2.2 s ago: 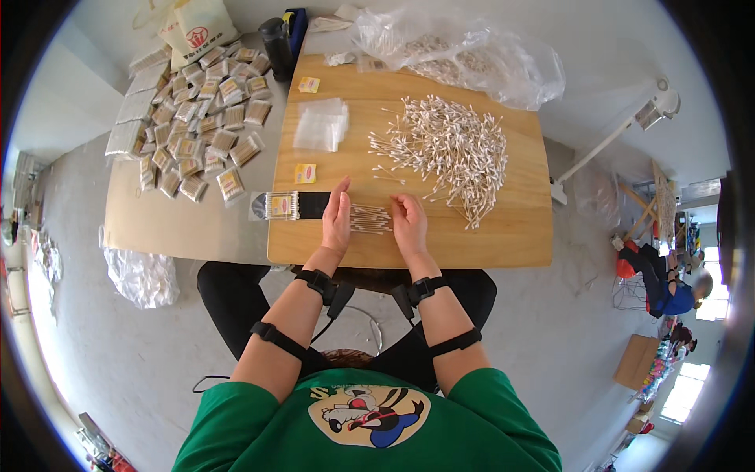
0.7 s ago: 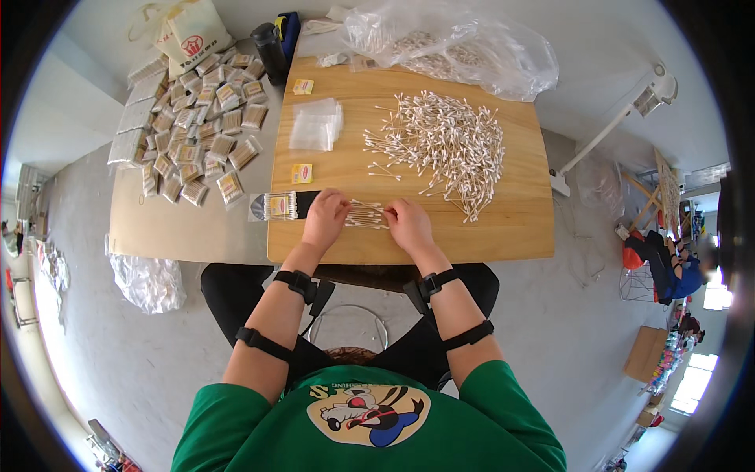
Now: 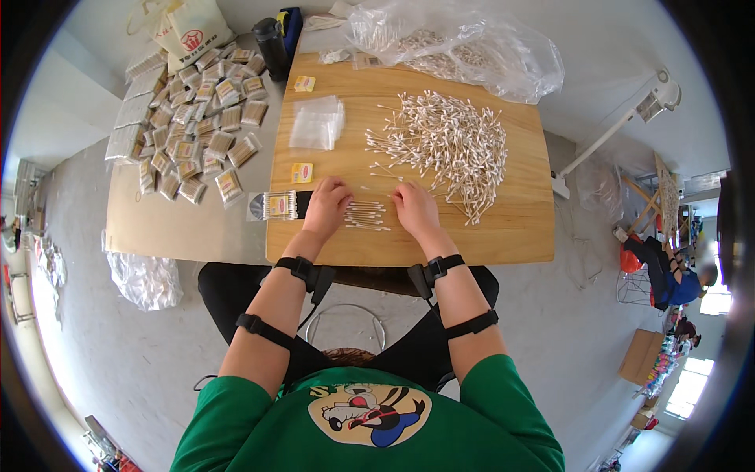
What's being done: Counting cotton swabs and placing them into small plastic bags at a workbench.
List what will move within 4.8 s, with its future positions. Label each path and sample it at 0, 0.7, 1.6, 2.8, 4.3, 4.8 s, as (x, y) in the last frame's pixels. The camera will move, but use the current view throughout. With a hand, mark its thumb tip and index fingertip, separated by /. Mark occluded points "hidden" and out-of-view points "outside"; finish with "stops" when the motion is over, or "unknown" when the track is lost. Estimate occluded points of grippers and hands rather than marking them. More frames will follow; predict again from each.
single cotton swab: hidden hidden (404, 237) (404, 265) (352, 287) (346, 284)
left hand: (349, 200)/(349, 195) (366, 238)/(372, 213) (367, 223)/(352, 175) (397, 270)/(395, 272) (353, 295)/(352, 293) (347, 290)/(344, 288)
right hand: (395, 197)/(398, 196) (391, 229)/(394, 229) (428, 248)/(430, 246) (434, 288)/(440, 289) (397, 312)/(389, 310) (390, 310)/(379, 313)

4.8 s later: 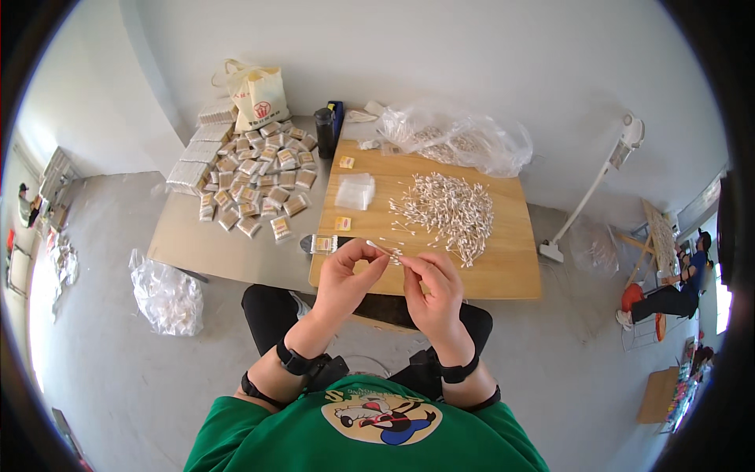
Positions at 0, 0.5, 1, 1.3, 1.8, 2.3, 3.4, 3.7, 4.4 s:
single cotton swab: (385, 250) (395, 248) (395, 249) (401, 246) (401, 245) (408, 236) (403, 243) stops
left hand: (384, 259)/(382, 259) (392, 257)/(391, 255) (387, 254)/(385, 255) (372, 240)/(370, 242) (395, 251)/(392, 249) (410, 254)/(407, 245) (399, 243)/(393, 244) (379, 241)/(373, 250) (397, 245)/(399, 243)
right hand: (409, 268)/(404, 257) (416, 267)/(413, 254) (415, 265)/(411, 256) (421, 263)/(418, 254) (420, 262)/(417, 253) (421, 262)/(421, 250) (417, 261)/(420, 254) (416, 264)/(420, 255) (415, 263)/(416, 259)

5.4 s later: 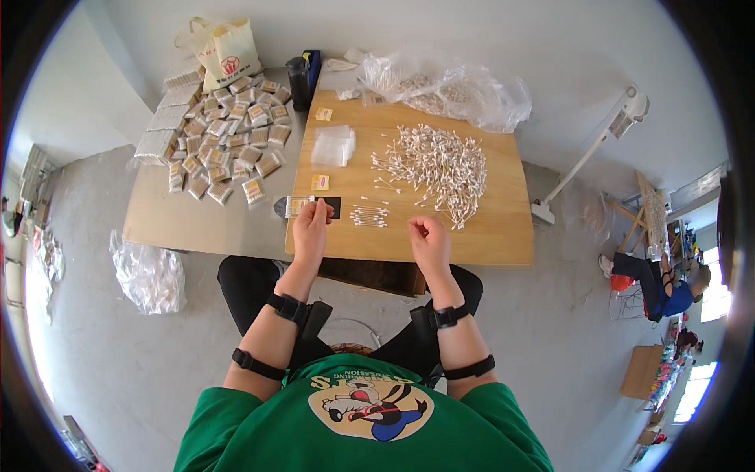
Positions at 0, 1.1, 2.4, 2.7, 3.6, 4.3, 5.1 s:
left hand: (323, 200)/(332, 209) (356, 204)/(359, 194) (367, 232)/(363, 207) (366, 231)/(363, 208) unknown
right hand: (411, 224)/(412, 222) (387, 203)/(385, 195) (390, 234)/(384, 231) (389, 234)/(384, 231) (389, 233)/(381, 225) (387, 231)/(381, 220) (371, 234)/(377, 211)

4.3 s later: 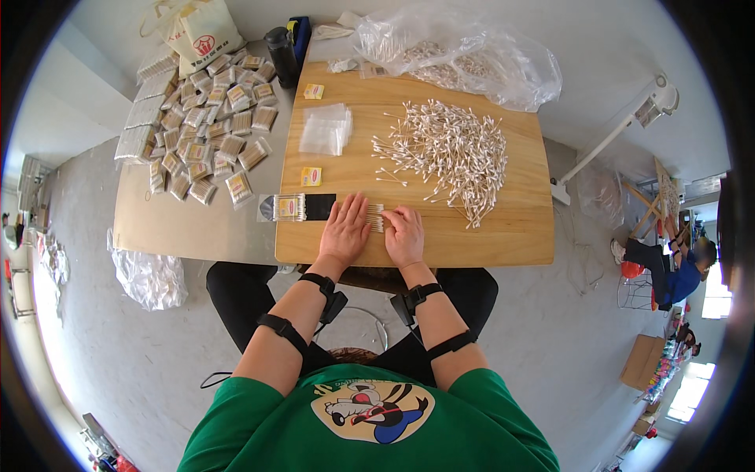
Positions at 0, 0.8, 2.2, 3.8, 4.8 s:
bunch of cotton swabs: (368, 218) (371, 216) (319, 210) (292, 207) (289, 207)
right hand: (392, 226)/(385, 214) (374, 229)/(381, 202) (331, 220)/(333, 194) (304, 201)/(314, 181) (384, 209)/(384, 206)

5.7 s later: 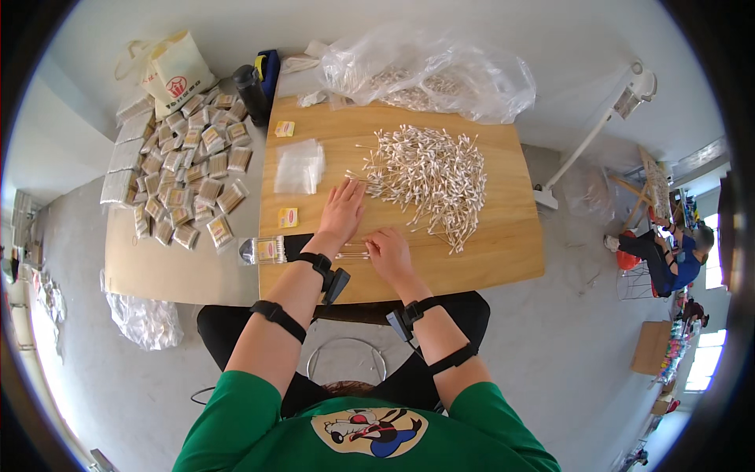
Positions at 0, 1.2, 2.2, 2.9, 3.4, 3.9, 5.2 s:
left hand: (359, 204)/(363, 185) (338, 239)/(337, 234) (332, 231)/(328, 229) (338, 232)/(344, 226) (326, 231)/(331, 222) (340, 234)/(346, 220) (350, 246)/(349, 234)
right hand: (371, 242)/(368, 239) (373, 255)/(376, 252) (364, 221)/(355, 211) (386, 237)/(387, 236) (367, 234)/(367, 233) (372, 231)/(368, 222) (377, 218)/(382, 218)

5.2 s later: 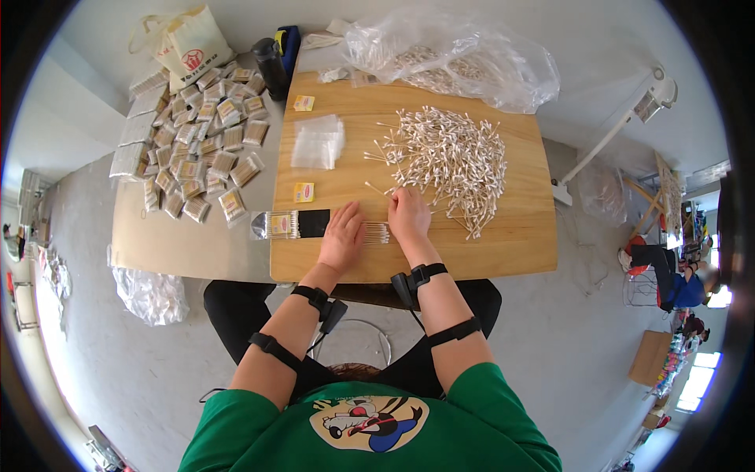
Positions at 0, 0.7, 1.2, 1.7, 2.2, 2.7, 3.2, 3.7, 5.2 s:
left hand: (364, 226)/(364, 213) (361, 189)/(364, 178) (363, 183)/(367, 179) (358, 203)/(360, 201) (358, 204)/(357, 202) (357, 205)/(358, 206) (358, 203)/(360, 202) (349, 205)/(357, 193) (374, 241)/(370, 213)
right hand: (392, 198)/(397, 198) (394, 202)/(395, 199) (392, 202)/(391, 198) (387, 205)/(391, 204) (381, 198)/(386, 195) (378, 188)/(377, 189) (386, 210)/(381, 207) (398, 203)/(390, 197) (399, 224)/(398, 222)

